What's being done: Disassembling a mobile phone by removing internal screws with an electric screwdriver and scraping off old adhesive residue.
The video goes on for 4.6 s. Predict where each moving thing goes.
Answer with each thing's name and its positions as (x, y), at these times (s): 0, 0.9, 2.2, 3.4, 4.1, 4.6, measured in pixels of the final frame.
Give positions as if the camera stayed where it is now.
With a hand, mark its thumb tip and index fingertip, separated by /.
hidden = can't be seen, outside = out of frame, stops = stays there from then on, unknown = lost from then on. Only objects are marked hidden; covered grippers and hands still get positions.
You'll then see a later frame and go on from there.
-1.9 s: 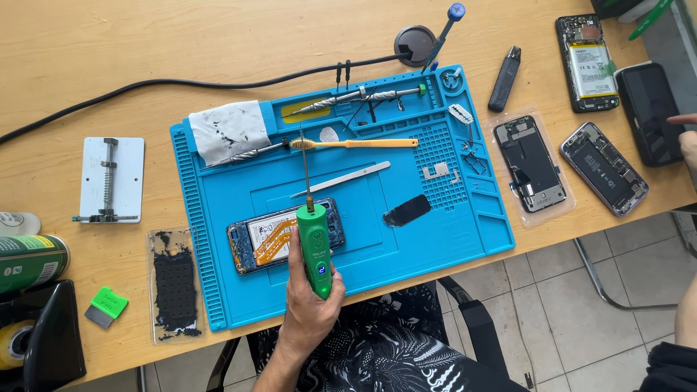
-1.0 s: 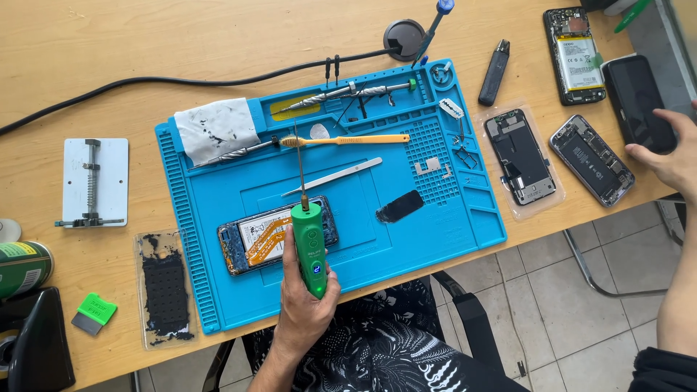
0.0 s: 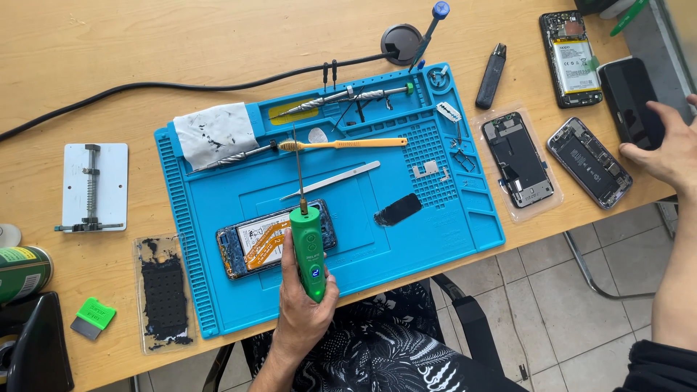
black smartphone: (633, 103) (633, 104) (632, 105) (629, 107) (587, 125) (587, 125)
right hand: (625, 145)/(652, 103) (610, 128)/(651, 75) (616, 130)/(636, 77) (617, 131)/(641, 89) unknown

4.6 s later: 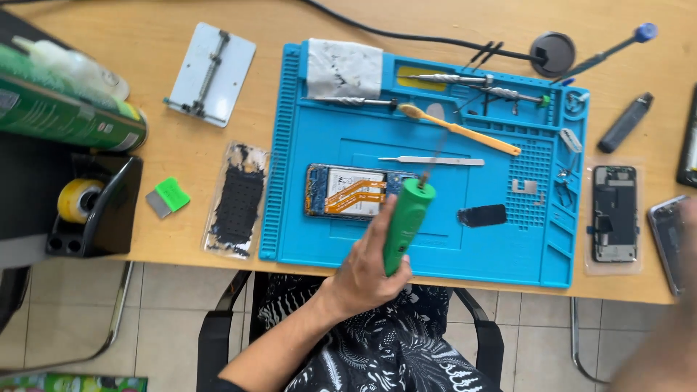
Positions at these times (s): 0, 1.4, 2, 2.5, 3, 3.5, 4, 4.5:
green electric rotary tool: (406, 224) (428, 296) (422, 296) (371, 292) (370, 294) (410, 307) (341, 328) (335, 325)
left hand: (405, 262)/(394, 202) (453, 336)/(450, 245) (422, 284)/(415, 255) (372, 273)/(360, 252) (379, 275)/(369, 252) (410, 300)/(412, 244) (332, 273)/(332, 244) (329, 267)/(340, 240)

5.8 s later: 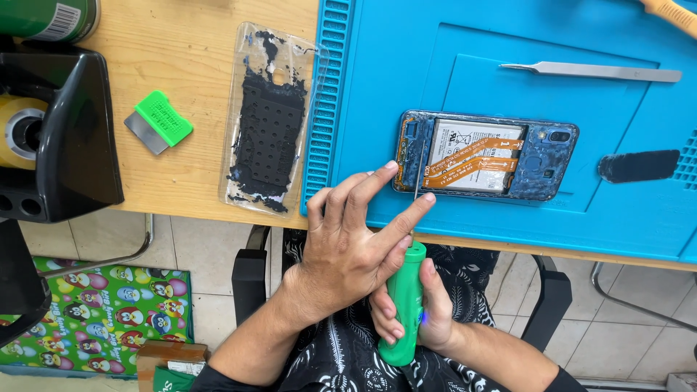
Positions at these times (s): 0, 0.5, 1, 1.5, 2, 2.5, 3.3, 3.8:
green electric rotary tool: (402, 301) (403, 300) (400, 297) (402, 298) (404, 300) (405, 305) (400, 300) (433, 303)
left hand: (407, 234)/(429, 197) (408, 233)/(432, 196) (402, 233)/(427, 193) (401, 232)/(426, 194) (401, 234)/(427, 195) (403, 236)/(429, 197) (399, 234)/(426, 197) (412, 229)/(412, 182)
right hand: (430, 262)/(391, 312) (431, 260)/(390, 312) (426, 258)/(387, 311) (424, 259)/(390, 312) (425, 260)/(391, 315) (426, 267)/(394, 320) (423, 262)/(390, 316) (455, 277)/(410, 270)

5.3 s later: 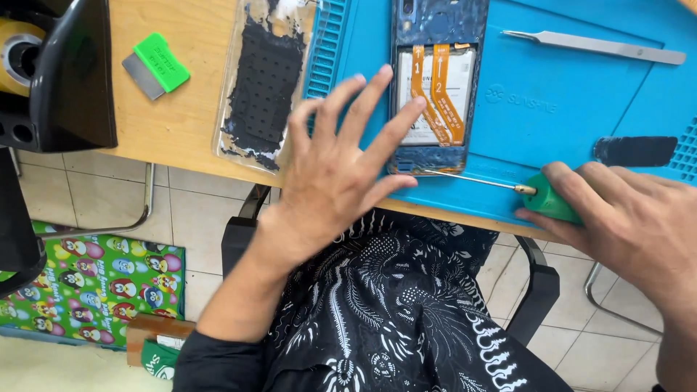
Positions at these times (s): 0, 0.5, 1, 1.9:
green electric rotary tool: (558, 199) (542, 198) (533, 200) (515, 200)
left hand: (415, 185)/(418, 101) (411, 173)/(404, 92) (410, 172)/(405, 92) (395, 195)/(407, 93)
right hand: (517, 212)/(560, 178) (507, 211)/(540, 175) (498, 215)/(530, 178) (483, 218)/(514, 174)

